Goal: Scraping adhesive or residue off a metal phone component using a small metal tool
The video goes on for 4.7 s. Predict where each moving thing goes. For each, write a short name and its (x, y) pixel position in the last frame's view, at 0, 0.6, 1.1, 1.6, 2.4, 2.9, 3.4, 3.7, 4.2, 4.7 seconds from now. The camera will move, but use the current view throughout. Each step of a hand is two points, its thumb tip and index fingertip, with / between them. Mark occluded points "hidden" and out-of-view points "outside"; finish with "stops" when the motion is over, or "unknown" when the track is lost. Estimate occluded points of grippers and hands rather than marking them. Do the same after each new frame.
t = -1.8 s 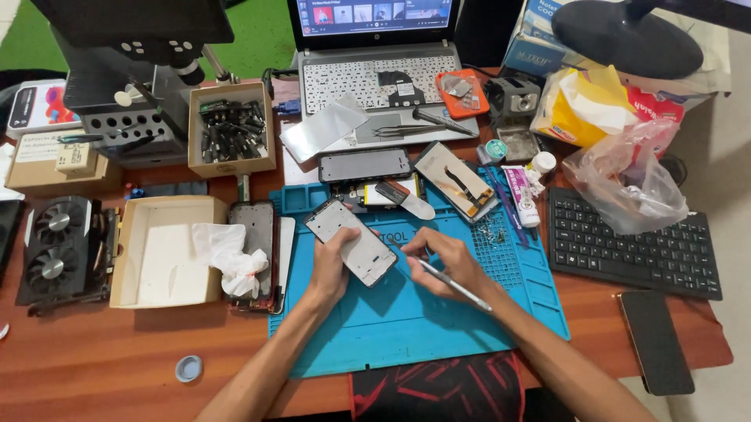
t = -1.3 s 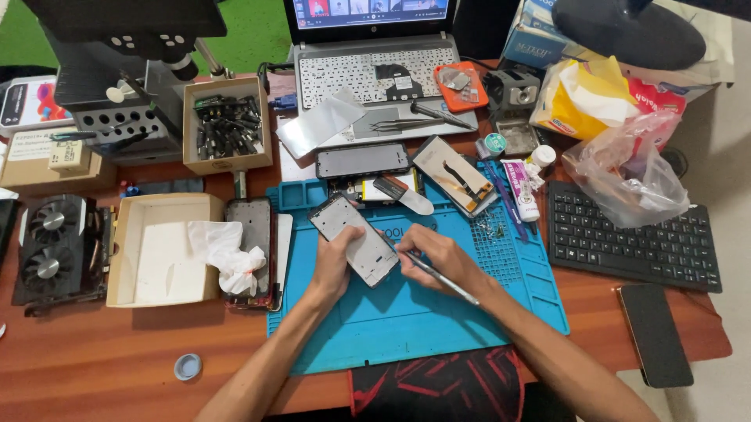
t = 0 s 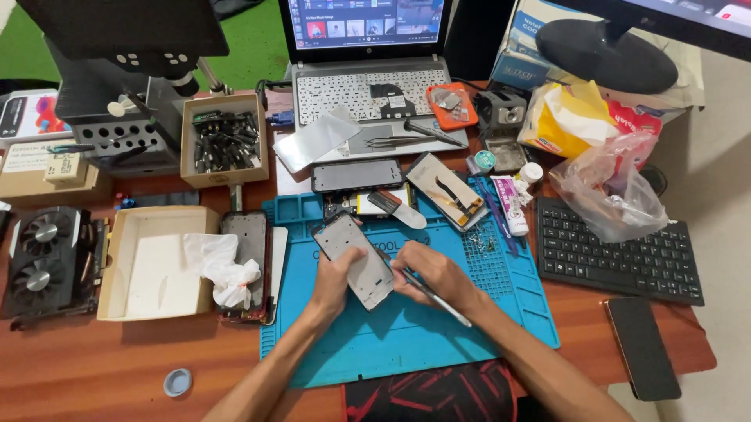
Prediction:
gray metal phone frame: (354, 259) (353, 255) (336, 244) (340, 246) (335, 243) (339, 240) (333, 236) (343, 242) (341, 245) (364, 257)
silver craft knife: (432, 295) (433, 287) (438, 294) (434, 297) (452, 286) (450, 280) (426, 298) (424, 292) (430, 289) (425, 284)
left hand: (368, 241)/(360, 235) (365, 236)/(359, 219) (350, 225)/(342, 215) (356, 229)/(343, 216) (345, 234)/(338, 205) (352, 228)/(343, 202) (346, 218)/(340, 209) (355, 227)/(353, 216) (354, 222)/(346, 220) (379, 235)/(370, 235)
right hand: (388, 274)/(396, 274) (397, 260)/(396, 258) (397, 268)/(400, 268) (393, 270)/(400, 276) (410, 250)/(413, 250) (403, 247)/(404, 244) (388, 275)/(392, 276) (387, 268)/(396, 271) (393, 266)/(391, 263) (392, 262)/(395, 260)

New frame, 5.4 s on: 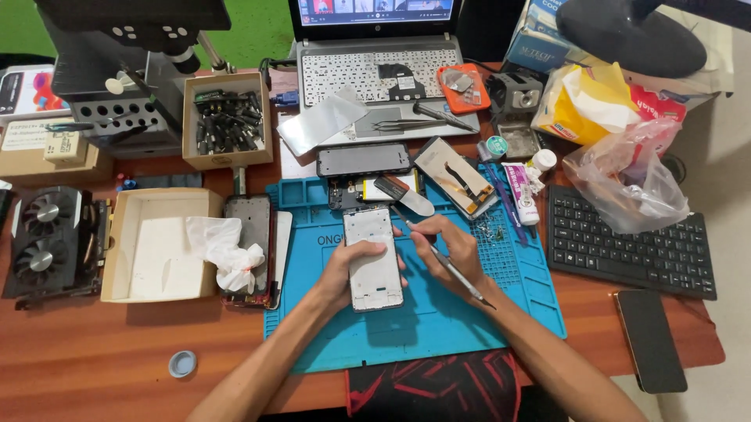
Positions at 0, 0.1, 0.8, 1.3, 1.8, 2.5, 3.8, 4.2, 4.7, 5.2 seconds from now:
gray metal phone frame: (373, 258) (373, 258) (381, 277) (380, 284) (383, 286) (383, 294) (392, 289) (378, 287) (371, 289) (373, 292)
silver craft knife: (446, 264) (445, 264) (446, 267) (451, 260) (462, 252) (449, 253) (432, 276) (469, 263) (459, 252) (456, 254)
left hand: (385, 251)/(403, 231) (387, 250)/(404, 231) (407, 277)/(409, 260) (409, 284)/(410, 262) (406, 289)/(410, 267) (420, 297)/(416, 263) (402, 281)/(417, 238) (384, 272)/(429, 264) (375, 272)/(416, 283) (384, 278)/(408, 306)
right hand: (411, 230)/(413, 229) (411, 230)/(414, 231) (407, 244)/(412, 241) (407, 244)/(411, 242) (416, 223)/(407, 219) (406, 240)/(405, 242) (407, 232)/(409, 232) (444, 207)/(440, 222) (424, 209)/(418, 206) (404, 238)/(396, 230)

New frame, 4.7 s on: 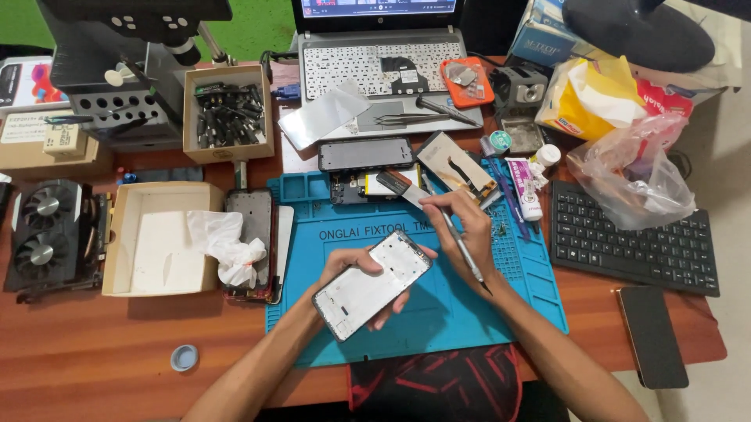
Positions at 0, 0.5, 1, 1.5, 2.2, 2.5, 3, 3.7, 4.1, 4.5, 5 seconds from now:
gray metal phone frame: (373, 285) (375, 288) (390, 251) (365, 225) (350, 222) (344, 219) (349, 223) (339, 218) (337, 217) (350, 224) (370, 238)
silver craft knife: (462, 249) (459, 251) (472, 252) (462, 252) (449, 267) (446, 269) (443, 269) (445, 269) (449, 271) (447, 274) (442, 268)
left hand: (378, 268)/(419, 279) (387, 274)/(411, 302) (369, 217)/(424, 253) (388, 225)/(391, 201) (375, 221)/(370, 199) (365, 218)/(371, 197) (371, 225)/(379, 205) (364, 222)/(374, 200) (364, 216)/(362, 196) (374, 226)/(383, 202) (396, 241)/(395, 218)
right hand: (427, 205)/(421, 202) (407, 234)/(399, 226) (417, 220)/(420, 232) (432, 208)/(413, 217) (407, 241)/(407, 238) (407, 244)/(403, 243) (406, 245)/(407, 246) (403, 252)/(408, 245) (407, 246)/(411, 246) (406, 248)/(412, 250) (402, 242)/(408, 245)

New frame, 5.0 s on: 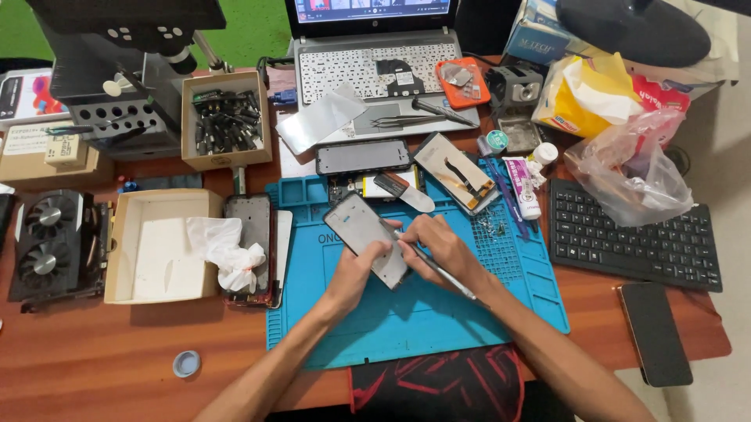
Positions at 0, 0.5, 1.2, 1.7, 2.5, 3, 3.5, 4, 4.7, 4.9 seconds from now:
gray metal phone frame: (367, 240) (390, 253) (386, 252) (327, 220) (329, 221) (330, 222) (344, 228) (344, 229) (344, 229) (350, 233)
left hand: (393, 243)/(393, 219) (405, 259)/(398, 234) (402, 255)/(396, 232) (346, 221)/(350, 196) (346, 222)/(353, 196) (349, 224)/(353, 198) (361, 230)/(367, 205) (362, 232)/(368, 206) (364, 232)/(370, 207) (369, 232)/(375, 216)

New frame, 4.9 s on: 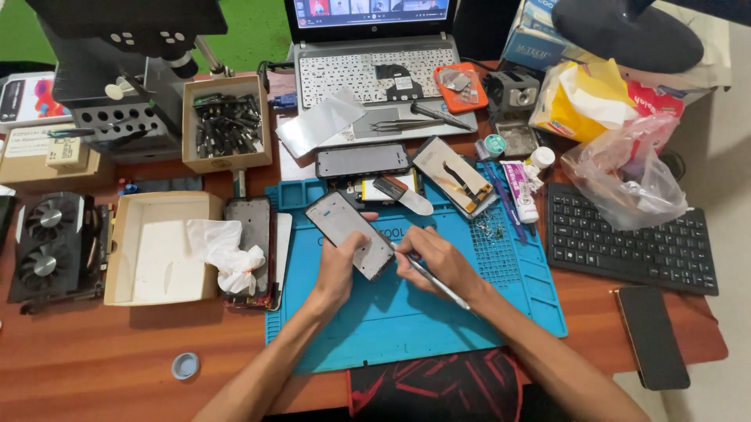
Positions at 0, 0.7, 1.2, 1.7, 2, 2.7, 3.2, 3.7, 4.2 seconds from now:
gray metal phone frame: (350, 236) (348, 233) (349, 236) (357, 239) (368, 247) (343, 229) (346, 230) (365, 229) (391, 251)
silver craft knife: (434, 281) (437, 283) (437, 283) (432, 278) (433, 276) (439, 286) (433, 280) (446, 257) (448, 260)
left hand: (369, 235)/(375, 219) (364, 235)/(374, 211) (365, 235)/(374, 215) (375, 240)/(386, 215) (391, 246)/(392, 226) (362, 233)/(368, 207) (363, 232)/(369, 207) (385, 234)/(385, 202) (408, 264)/(401, 222)
right hand: (394, 255)/(403, 255) (396, 257)/(405, 260) (395, 258)/(406, 258) (394, 253)/(402, 255) (394, 251)/(402, 249) (396, 259)/(406, 262) (396, 250)/(395, 248) (412, 226)/(405, 218) (401, 228)/(424, 251)

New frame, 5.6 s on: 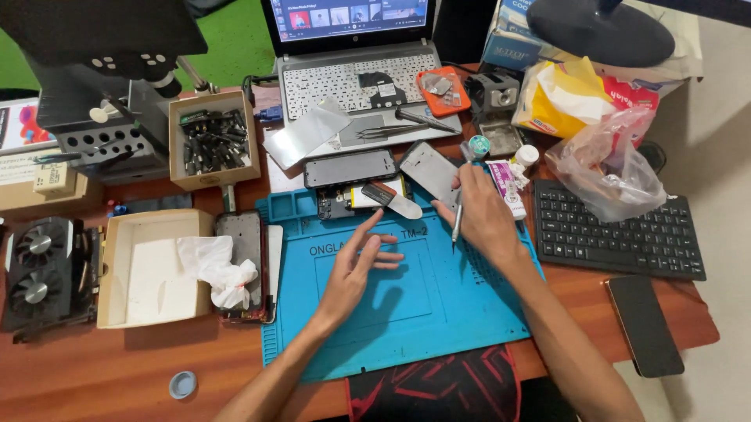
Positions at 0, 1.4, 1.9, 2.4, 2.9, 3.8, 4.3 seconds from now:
gray metal phone frame: (437, 176) (445, 178) (550, 219) (574, 232) stops
silver craft knife: (459, 216) (464, 212) (560, 259) (644, 259) (745, 213) (745, 195) (504, 220)
translucent plastic bag: (607, 166) (607, 166) (607, 166) (607, 166) (671, 157) hidden hidden
left hand: (376, 239)/(383, 211) (443, 226)/(438, 206) (549, 254)/(534, 224) (556, 250)/(548, 231) (632, 202)/(639, 180) (568, 195)/(585, 185) (453, 207)/(462, 207)
right hand: (437, 205)/(457, 189) (445, 212)/(469, 190) (536, 254)/(572, 240) (610, 221)/(646, 246) (731, 152)/outside (737, 163)/outside (473, 183)/(475, 196)

